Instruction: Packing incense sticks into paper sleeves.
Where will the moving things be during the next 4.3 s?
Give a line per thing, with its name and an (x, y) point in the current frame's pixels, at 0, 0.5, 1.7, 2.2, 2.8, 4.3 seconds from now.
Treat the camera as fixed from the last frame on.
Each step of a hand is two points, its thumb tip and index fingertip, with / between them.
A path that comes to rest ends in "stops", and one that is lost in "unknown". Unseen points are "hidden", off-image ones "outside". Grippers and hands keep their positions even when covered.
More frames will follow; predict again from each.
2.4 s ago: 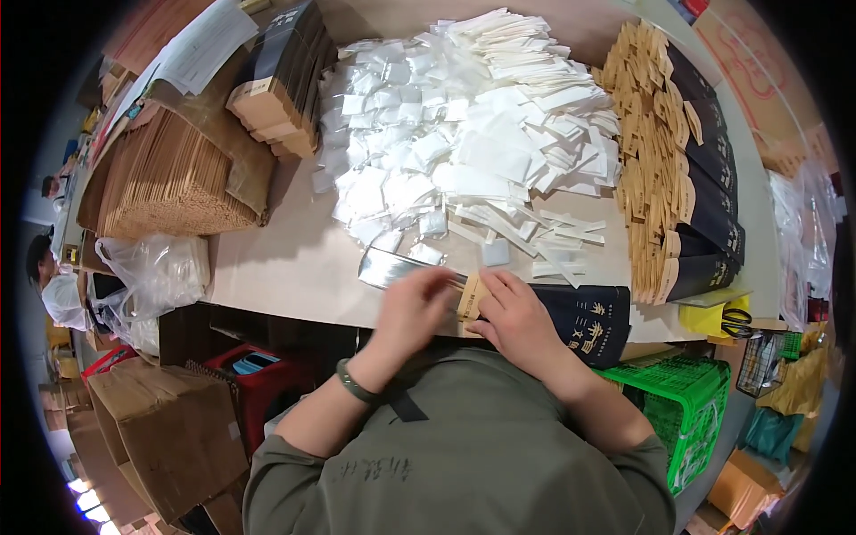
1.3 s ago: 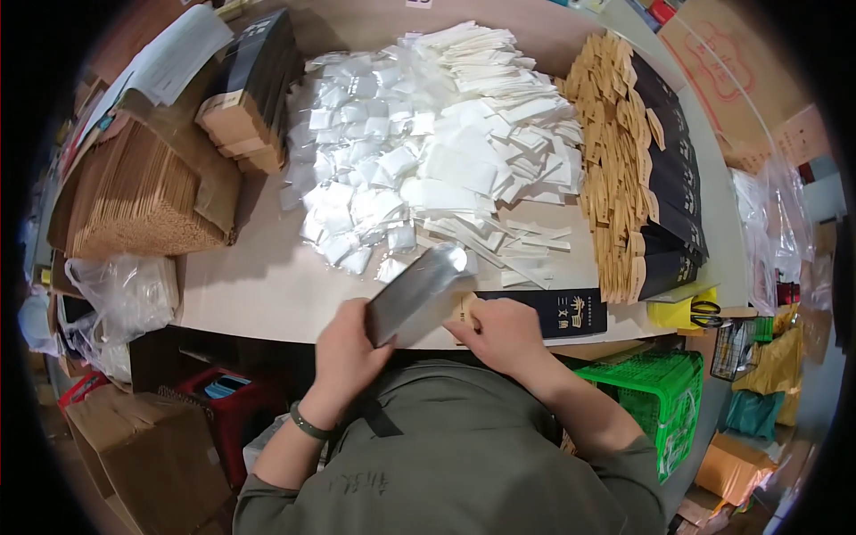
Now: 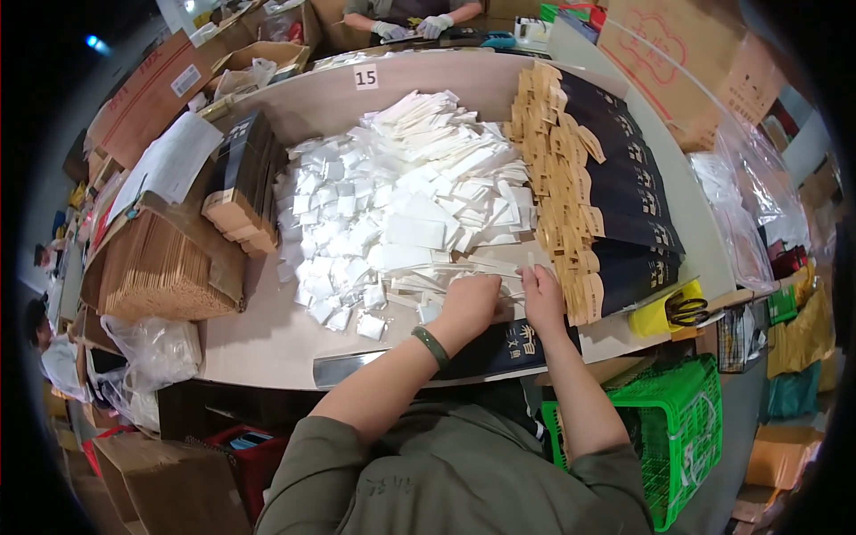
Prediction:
shiny metal scoop: (358, 368) (358, 368) (358, 368) (358, 368) (361, 373) (336, 352)
pair of wooden sticks: hidden hidden (141, 258) (361, 368) hidden hidden
small clear-wrapped white packet: hidden (356, 319) (357, 371) hidden hidden hidden
white napkin and wrapped toothpick: (527, 267) (463, 239) (368, 369) (372, 370) hidden hidden
left hand: (493, 301)/(490, 292) (352, 321)/(347, 319) (147, 280)/(146, 274) (316, 376)/(315, 374) (363, 390)/(351, 349) (338, 304)/(331, 277)
right hand: (524, 271)/(522, 275) (466, 245)/(466, 233) (387, 379)/(389, 364) (423, 389)/(420, 368) (396, 388)/(388, 379) (519, 299)/(529, 294)

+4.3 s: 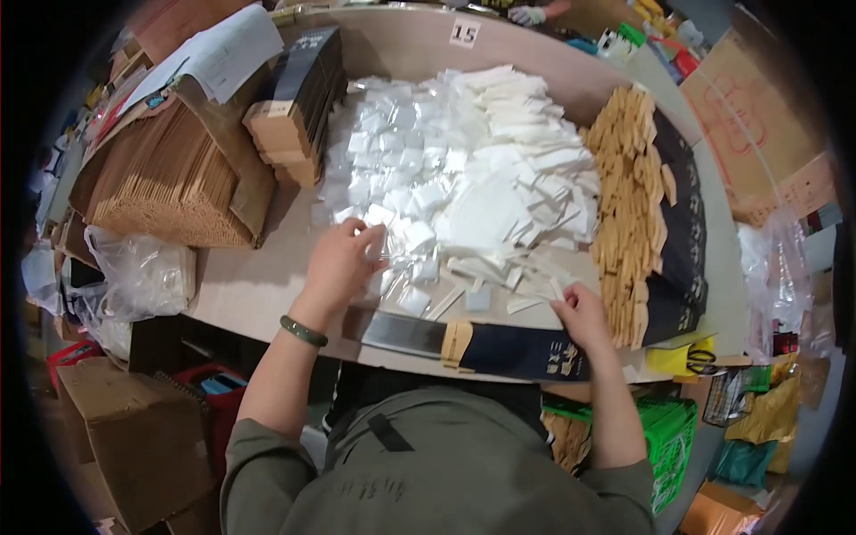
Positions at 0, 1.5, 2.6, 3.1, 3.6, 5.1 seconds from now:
shiny metal scoop: (401, 333) (401, 333) (421, 333) (510, 367) (433, 337) (399, 330)
black paper sleeve with tan flap: hidden hidden hidden (504, 336) (543, 351) (518, 349)
small clear-wrapped white packet: (373, 243) (384, 325) hidden hidden hidden hidden
white napkin and wrapped toothpick: (556, 290) (396, 328) hidden hidden hidden hidden
left hand: (374, 265)/(373, 234) (151, 185)/(158, 185) (413, 359)/(414, 315) (455, 415)/(462, 377) (385, 370)/(377, 326) (389, 334)/(388, 306)
right hand: (555, 305)/(565, 303) (415, 343)/(421, 337) (451, 374)/(442, 340) (514, 362)/(511, 327) (463, 345)/(472, 347) (522, 247)/(527, 247)

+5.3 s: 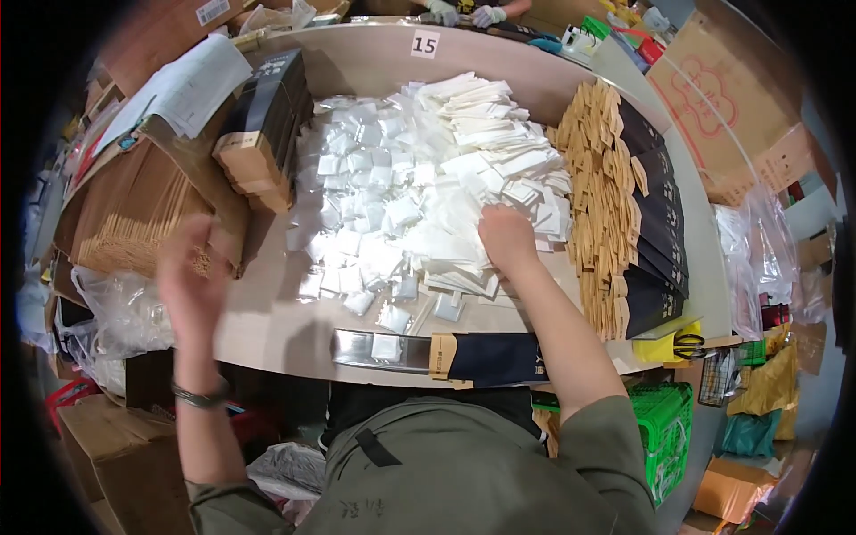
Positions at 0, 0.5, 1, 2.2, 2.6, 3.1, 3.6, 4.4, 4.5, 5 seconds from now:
shiny metal scoop: (388, 350) (388, 350) (388, 350) (377, 298) (488, 375) (400, 369) (375, 361) stops
black paper sleeve with tan flap: (498, 357) (498, 357) (505, 349) (678, 269) hidden hidden hidden hidden hidden hidden
black paper sleeve with tan flap: hidden hidden hidden (532, 353) (530, 345) (519, 345) (491, 351) stops
pair of wooden sticks: hidden (149, 187) (230, 344) hidden hidden hidden hidden hidden hidden hidden
small clear-wrapped white packet: hidden hidden hidden hidden hidden hidden (313, 277) (372, 358) stops
white napkin and wrapped toothpick: (477, 217) (381, 341) (385, 349) hidden hidden hidden hidden hidden hidden hidden
white napkin and wrapped toothpick: hidden hidden hidden hidden hidden hidden (487, 255) (446, 237) (435, 263) (370, 355)
left hand: (222, 248)/(211, 229) (152, 196)/(154, 181) (219, 341)/(226, 336) (361, 358)/(345, 345) (435, 422)/(425, 391) (367, 406)/(362, 353) (326, 300)/(308, 269) (367, 352)/(355, 330) (329, 336)/(312, 312) (160, 210)/(159, 208)
right hand: (479, 220)/(488, 224) (406, 342)/(415, 343) (448, 354)/(455, 333) (557, 281)/(570, 276) (447, 385)/(455, 357) (434, 360)/(443, 359) (496, 266)/(497, 260) (449, 248)/(455, 245) (437, 269)/(444, 266) (397, 361)/(402, 354)

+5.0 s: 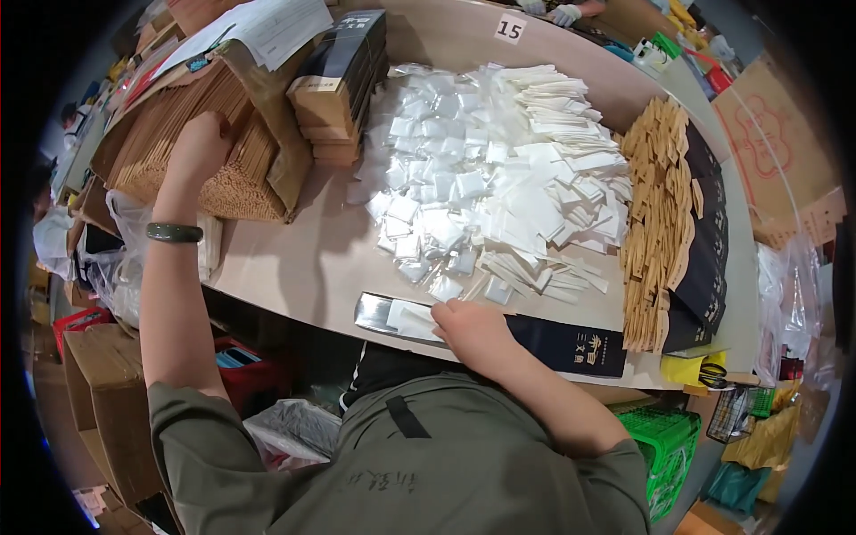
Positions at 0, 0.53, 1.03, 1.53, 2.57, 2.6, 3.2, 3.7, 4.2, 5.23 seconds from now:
shiny metal scoop: (401, 318) (401, 318) (401, 318) (453, 312) (442, 332) (448, 327) (420, 320) stops
black paper sleeve with tan flap: (555, 342) (557, 341) (550, 347) (658, 316) hidden hidden hidden hidden hidden hidden
black paper sleeve with tan flap: hidden hidden hidden hidden (573, 344) (576, 342) (548, 340) (548, 340) (548, 340) (559, 346)
pair of wooden sticks: (221, 120) (391, 325) (436, 316) hidden hidden hidden hidden hidden hidden hidden
pair of wooden sticks: hidden hidden hidden hidden hidden hidden hidden hidden (209, 119) (407, 324)
small clear-wrapped white packet: hidden hidden hidden hidden hidden hidden (420, 210) (415, 311) (378, 314) hidden
white napkin and wrapped toothpick: (417, 321) (419, 323) (438, 312) hidden hidden hidden hidden hidden hidden hidden
white napkin and wrapped toothpick: hidden hidden hidden hidden hidden hidden (551, 246) (556, 196) (423, 324) (424, 326)
left hand: (225, 136)/(223, 135) (319, 320)/(320, 318) (407, 306)/(404, 290) (402, 312)/(394, 292) (432, 355)/(446, 307) (437, 346)/(452, 299) (421, 215)/(426, 199) (410, 316)/(404, 291) (224, 129)/(221, 126) (337, 316)/(344, 311)
right hand: (442, 332)/(449, 327) (481, 362)/(488, 339) (479, 354)/(483, 330) (532, 307)/(543, 302) (481, 329)/(487, 329) (492, 317)/(496, 316) (549, 256)/(553, 255) (549, 222)/(557, 222) (448, 334)/(449, 330) (479, 361)/(487, 342)

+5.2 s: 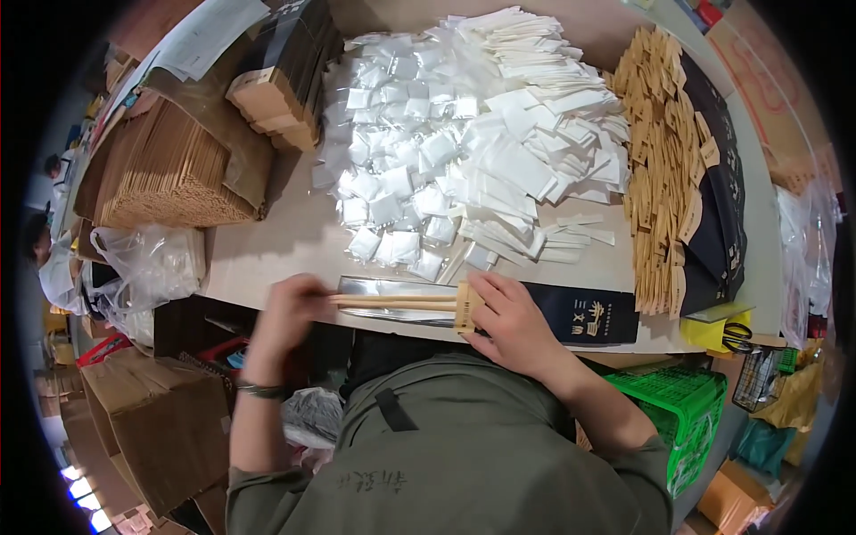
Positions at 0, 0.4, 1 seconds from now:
shiny metal scoop: (399, 301) (399, 301) (410, 259)
black paper sleeve with tan flap: (554, 314) (557, 319) (740, 247)
pair of wooden sticks: (395, 302) (460, 287) hidden
left hand: (322, 305)/(327, 300) (455, 316)/(453, 281) (401, 318)/(399, 297)
right hand: (473, 334)/(478, 313) (462, 330)/(467, 300) (706, 153)/(709, 155)

